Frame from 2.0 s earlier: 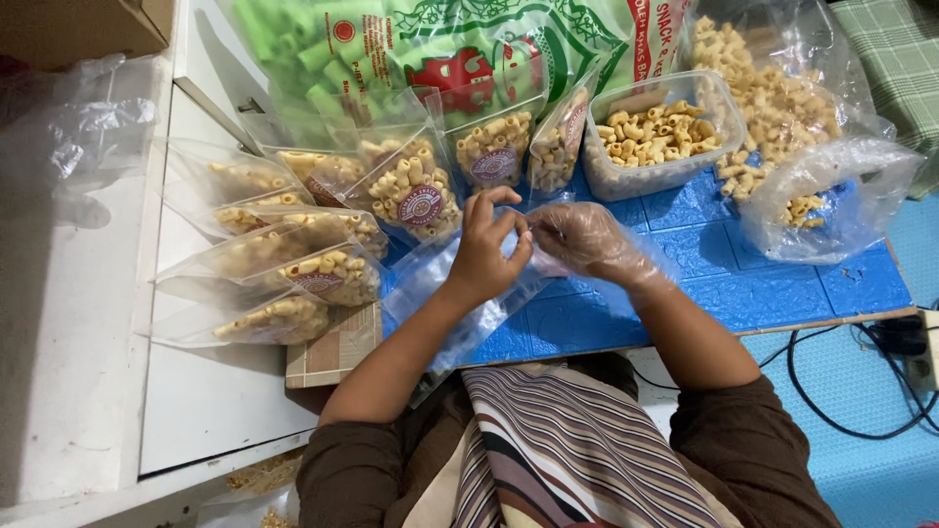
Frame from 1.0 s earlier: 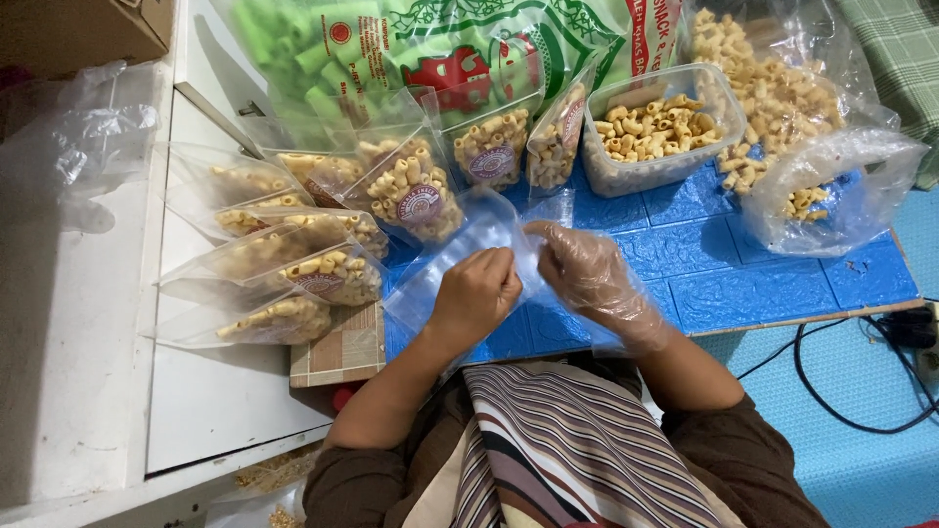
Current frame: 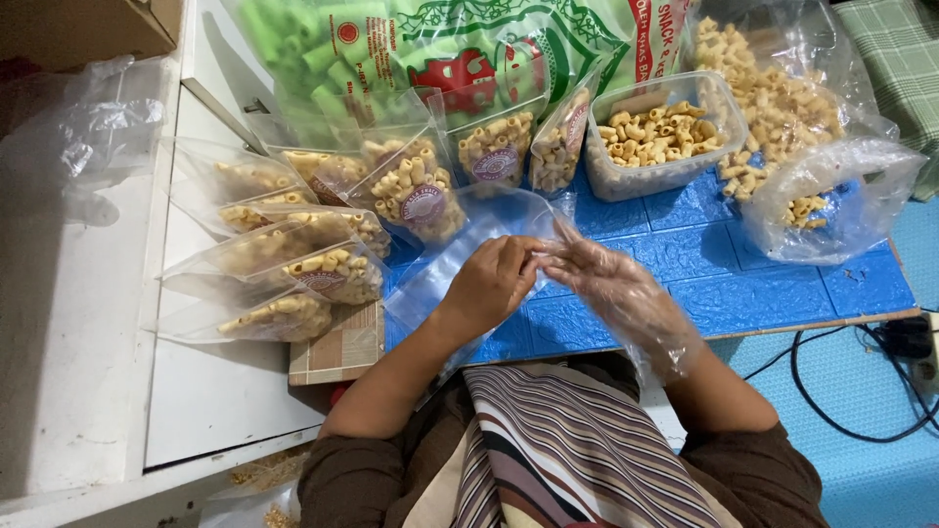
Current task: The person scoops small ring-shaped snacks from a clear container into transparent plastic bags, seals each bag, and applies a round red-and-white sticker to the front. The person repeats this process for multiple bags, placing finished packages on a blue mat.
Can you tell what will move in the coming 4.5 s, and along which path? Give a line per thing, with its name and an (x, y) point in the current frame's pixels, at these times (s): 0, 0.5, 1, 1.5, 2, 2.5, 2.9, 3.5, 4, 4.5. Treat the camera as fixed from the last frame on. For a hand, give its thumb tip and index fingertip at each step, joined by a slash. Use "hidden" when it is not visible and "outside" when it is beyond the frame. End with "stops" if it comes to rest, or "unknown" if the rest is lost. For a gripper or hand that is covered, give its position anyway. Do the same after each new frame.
clear plastic pouch: (502, 226) (497, 223) (507, 237) (535, 233) (560, 253) (561, 260) (562, 264) (556, 271) (561, 278) (560, 282)
left hand: (534, 259)/(537, 248) (533, 270)/(538, 261) (564, 304)/(570, 296) (581, 330)/(571, 315) (515, 239)/(506, 189) (497, 229)/(514, 207) (516, 255)/(522, 214) (517, 256)/(508, 210) (508, 243)/(507, 200) (497, 245)/(502, 246)
right hand: (564, 290)/(548, 225) (575, 281)/(555, 233) (528, 285)/(511, 230) (531, 216)/(507, 183) (537, 244)/(517, 206) (535, 244)/(503, 212) (523, 266)/(513, 212) (486, 291)/(499, 241) (489, 264)/(492, 244) (490, 281)/(482, 243)

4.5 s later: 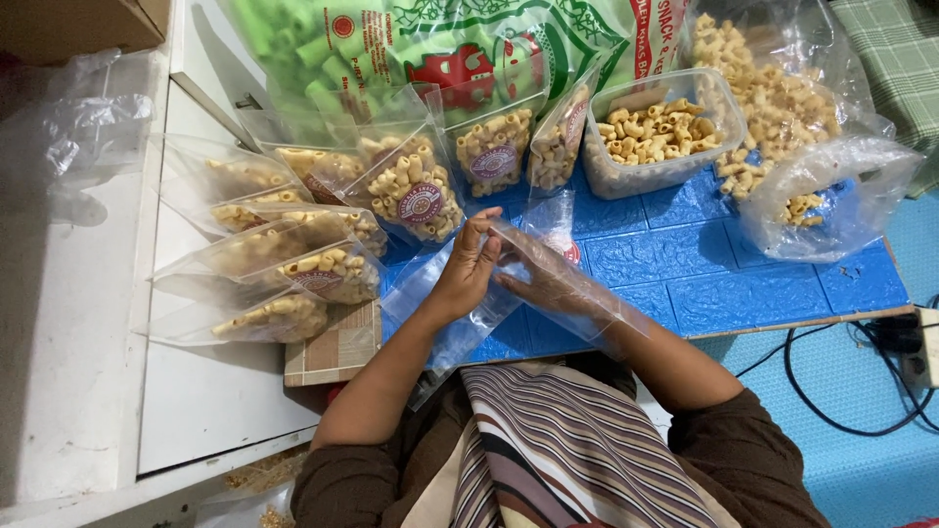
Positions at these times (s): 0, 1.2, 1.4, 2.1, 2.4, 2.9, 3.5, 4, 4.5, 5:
clear plastic pouch: (558, 279) (545, 278) (523, 269) (587, 253) (568, 233) (540, 218) (540, 216) (550, 214) (568, 205) (568, 201)
clear plastic snack container: (663, 132) (663, 132) (663, 132) (663, 132) (663, 132) (665, 132) (667, 155) stops
handful of ring-shaped snacks: hidden hidden hidden hidden hidden hidden hidden hidden (633, 150) (655, 129)
left hand: (494, 241)/(499, 242) (471, 229)/(472, 233) (452, 226)/(455, 229) (557, 301)/(565, 214) (544, 271)/(542, 192) (531, 260)/(509, 178) (530, 260)/(508, 178) (541, 256)/(523, 172) (567, 254)/(549, 168) (583, 231)/(563, 161)
right hand: (487, 278)/(479, 239) (501, 296)/(482, 236) (535, 301)/(502, 270) (542, 276)/(513, 255) (579, 242)/(540, 229) (675, 164)/(664, 124) (647, 177)/(639, 168) (640, 157)/(627, 142) (627, 167)/(608, 140) (638, 144)/(635, 131)

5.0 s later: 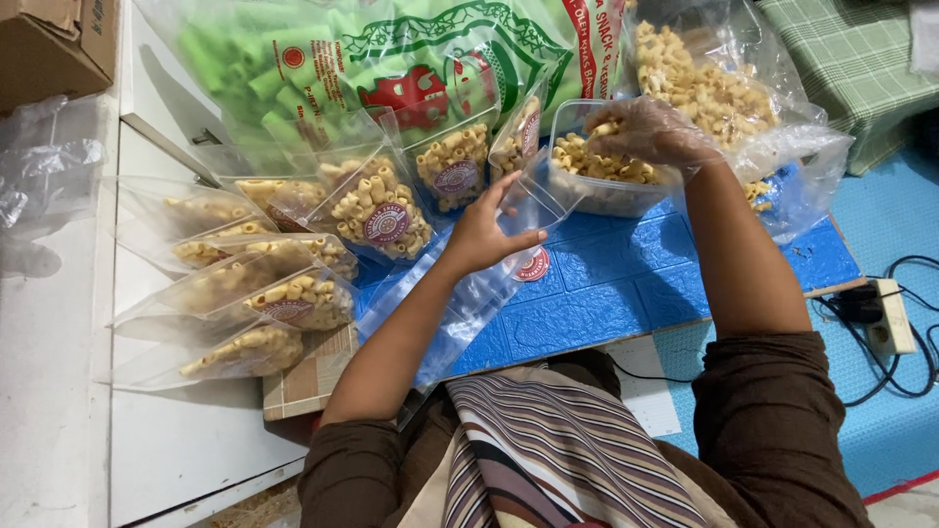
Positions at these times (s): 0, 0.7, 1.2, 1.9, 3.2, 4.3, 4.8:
handful of ring-shaped snacks: (605, 133) (585, 141) (581, 144) hidden hidden hidden hidden
left hand: (545, 237)/(521, 171) (568, 228)/(525, 157) (567, 231)/(528, 154) (566, 232)/(524, 157) (533, 246)/(496, 160) (531, 253)/(502, 170) (528, 252)/(500, 171)
right hand: (590, 148)/(587, 136) (569, 158)/(561, 148) (575, 162)/(561, 142) (577, 145)/(564, 94) (597, 152)/(587, 134) (581, 138)/(570, 120) (583, 152)/(578, 123)

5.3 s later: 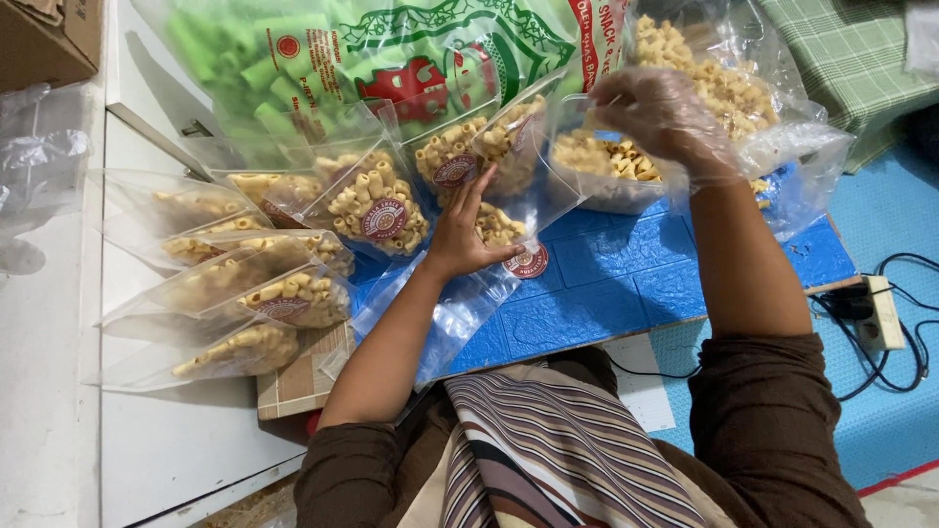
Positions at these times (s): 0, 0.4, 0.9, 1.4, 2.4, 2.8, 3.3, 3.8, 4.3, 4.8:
handful of ring-shaped snacks: hidden hidden (599, 139) (635, 95) (595, 114) hidden hidden hidden hidden hidden
handful of ring-shaped snacks: hidden hidden hidden hidden hidden hidden hidden hidden (616, 131) (625, 105)
right hand: (603, 111)/(595, 103) (552, 165)/(562, 156) (594, 153)/(590, 147) (620, 80)/(612, 88) (590, 94)/(574, 114) (583, 102)/(572, 111) (617, 111)/(610, 91) (621, 157)/(604, 148) (600, 134)/(596, 129) (604, 92)/(608, 109)

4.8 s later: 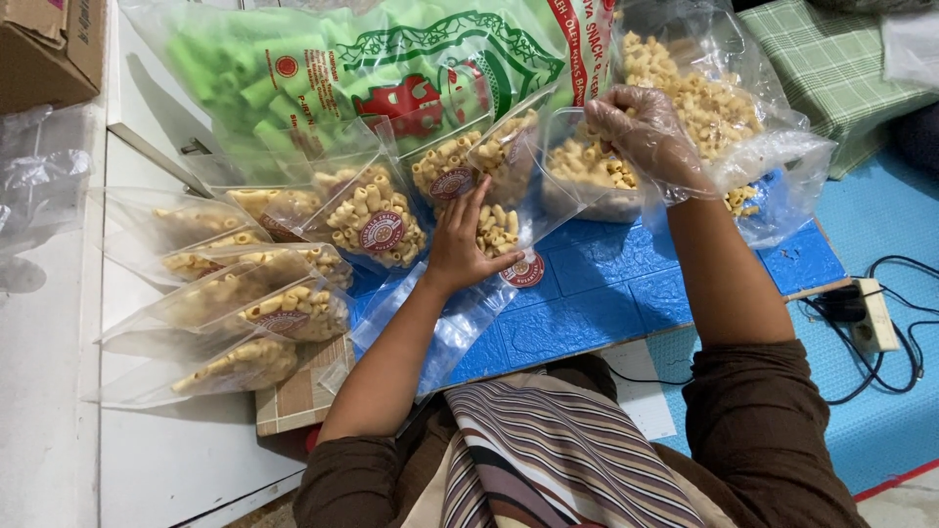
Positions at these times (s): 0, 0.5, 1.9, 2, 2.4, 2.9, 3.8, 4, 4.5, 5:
handful of ring-shaped snacks: (610, 120) (584, 126) hidden hidden hidden hidden hidden hidden hidden hidden
handful of ring-shaped snacks: hidden hidden hidden hidden (595, 152) (615, 113) (588, 119) hidden hidden hidden
right hand: (590, 108)/(594, 124) (569, 112)/(564, 132) (563, 169)/(560, 148) (563, 165)/(562, 146) (572, 158)/(571, 145) (595, 113)/(598, 114) (592, 102)/(575, 102) (603, 96)/(588, 98) (573, 155)/(565, 149) (591, 156)/(599, 167)

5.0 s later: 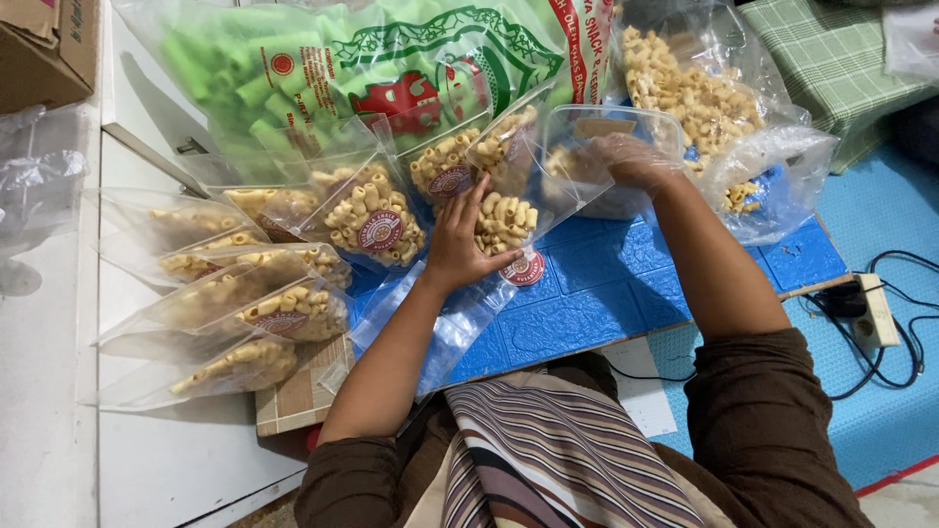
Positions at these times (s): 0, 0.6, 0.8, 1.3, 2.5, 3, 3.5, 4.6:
handful of ring-shaped snacks: hidden (603, 129) (607, 124) (597, 110) (588, 113) hidden hidden hidden
handful of ring-shaped snacks: hidden hidden hidden hidden hidden hidden (589, 160) (596, 117)
right hand: (590, 152)/(597, 163) (580, 145)/(594, 144) (580, 123)/(601, 142) (577, 113)/(579, 126) (579, 118)/(574, 106) (579, 126)/(567, 128) (564, 172)/(574, 177) (599, 88)/(586, 101)

